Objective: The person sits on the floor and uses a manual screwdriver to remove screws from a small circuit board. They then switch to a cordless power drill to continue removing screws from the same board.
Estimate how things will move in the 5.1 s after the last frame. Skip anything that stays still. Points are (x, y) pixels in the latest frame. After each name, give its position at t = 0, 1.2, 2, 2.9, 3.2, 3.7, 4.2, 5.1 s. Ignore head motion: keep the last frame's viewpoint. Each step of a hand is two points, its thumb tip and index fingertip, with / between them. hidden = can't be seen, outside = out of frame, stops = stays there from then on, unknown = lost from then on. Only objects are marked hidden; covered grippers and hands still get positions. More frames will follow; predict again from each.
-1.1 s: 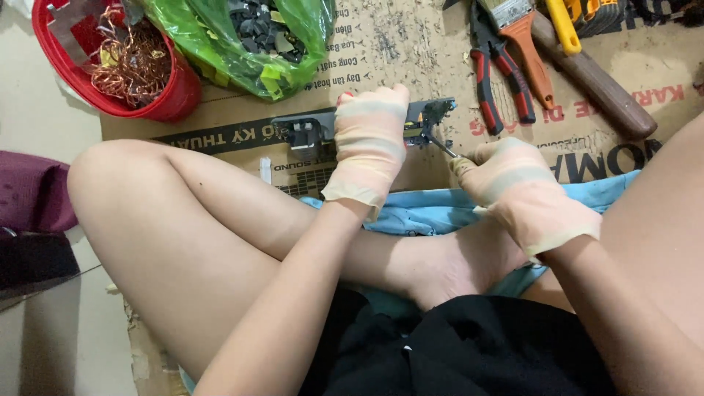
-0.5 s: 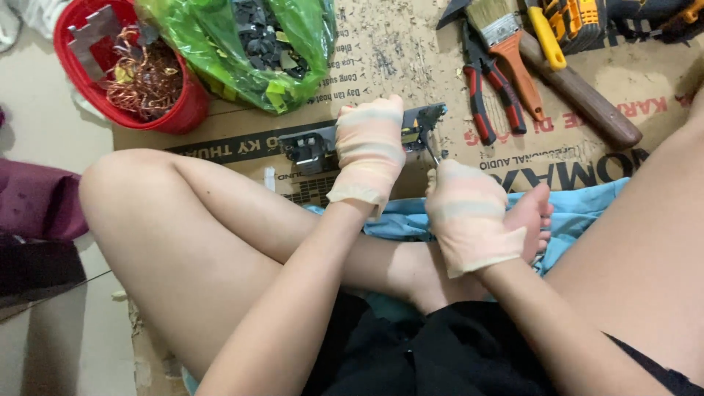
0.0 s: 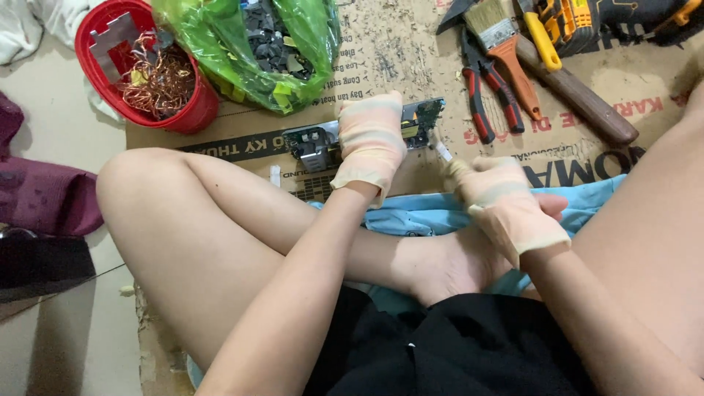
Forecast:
small circuit board: (363, 132) (363, 129) (363, 128) (368, 110) (368, 110) (368, 110) (368, 110) (373, 121)
screwdriver with amber handle: (452, 165) (450, 178) (460, 171) (553, 163) stops
yellow and black cordless drill: (600, 20) (600, 20) (600, 20) (600, 20) (600, 20) (600, 20) (600, 20) outside
left hand: (382, 136)/(387, 113) (379, 134)/(385, 114) (384, 140)/(388, 110) (255, 86)/(235, 63) (258, 112)/(255, 103) (265, 104)/(264, 99) (263, 101)/(261, 102) (384, 142)/(363, 99)
right hand: (443, 153)/(467, 157) (449, 176)/(454, 177) (462, 171)/(463, 177) (444, 139)/(460, 135) (440, 144)/(447, 140) (449, 140)/(458, 137) (363, 53)/(371, 60) (665, 41)/outside

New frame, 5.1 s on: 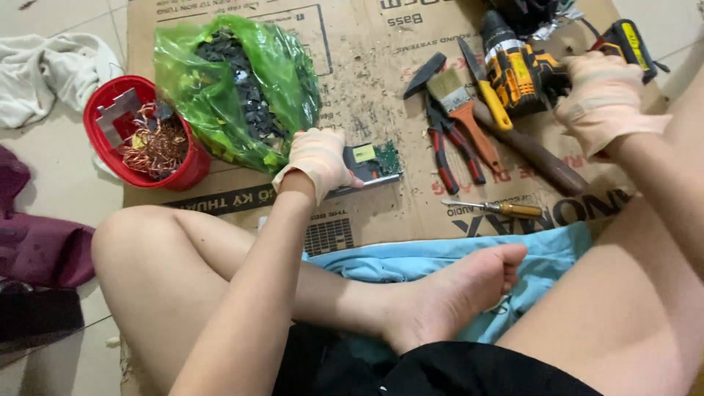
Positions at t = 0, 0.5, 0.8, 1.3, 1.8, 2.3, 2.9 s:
yellow and black cordless drill: (547, 73) (542, 74) (590, 63) (565, 172) (462, 175) (466, 166) (454, 165)
left hand: (356, 187)/(336, 151) (361, 181)/(342, 149) (363, 181)/(342, 154) (355, 178)/(344, 151) (342, 162)/(346, 155) stops
right hand: (573, 104)/(561, 72) (576, 84)/(582, 56) (567, 97)/(578, 79) (565, 181)/(561, 206) (471, 198)/(478, 208) (486, 186)/(481, 204) (482, 190)/(467, 198)

